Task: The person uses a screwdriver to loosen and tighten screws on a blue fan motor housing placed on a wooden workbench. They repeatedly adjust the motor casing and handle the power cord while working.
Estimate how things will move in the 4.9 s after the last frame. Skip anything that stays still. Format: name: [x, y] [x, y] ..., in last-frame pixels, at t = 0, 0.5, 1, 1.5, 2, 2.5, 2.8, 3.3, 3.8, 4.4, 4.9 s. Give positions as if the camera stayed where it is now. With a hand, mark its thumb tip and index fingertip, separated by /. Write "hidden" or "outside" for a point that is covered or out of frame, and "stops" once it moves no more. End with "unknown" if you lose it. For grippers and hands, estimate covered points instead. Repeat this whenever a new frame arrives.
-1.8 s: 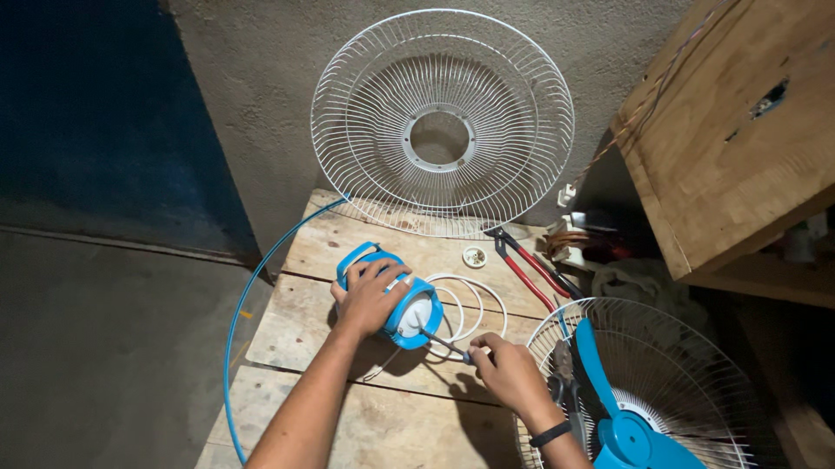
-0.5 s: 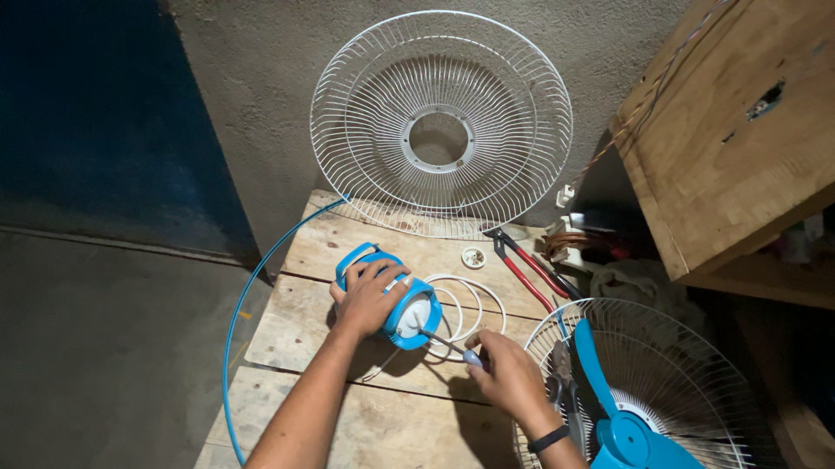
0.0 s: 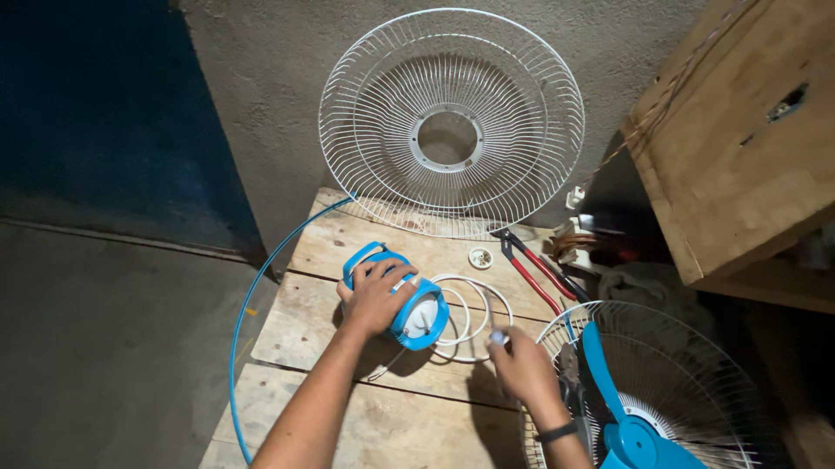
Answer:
blue-handled screwdriver: [497, 334] [516, 268] [506, 264] [513, 283] stops
right hand: [489, 342]/[498, 334] [520, 290]/[524, 291] [514, 282]/[517, 282] [497, 282]/[504, 279] [430, 334]/[435, 331] [432, 332]/[438, 335] stops

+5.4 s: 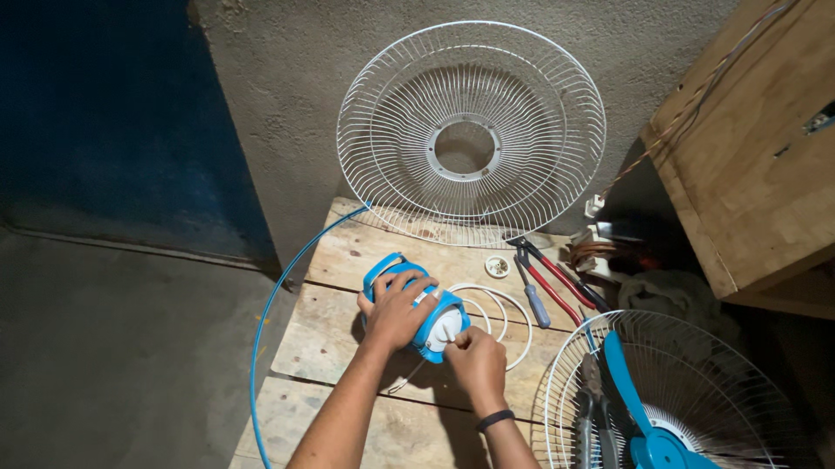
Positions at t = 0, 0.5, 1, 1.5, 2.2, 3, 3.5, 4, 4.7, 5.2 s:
right hand: [452, 344]/[460, 345] [451, 345]/[460, 340] [453, 347]/[463, 331] [456, 344]/[464, 329] [452, 348]/[461, 336] [455, 346]/[461, 336] [456, 352]/[469, 339] [449, 348]/[460, 336] [457, 343]/[467, 336] [457, 346]/[468, 341]

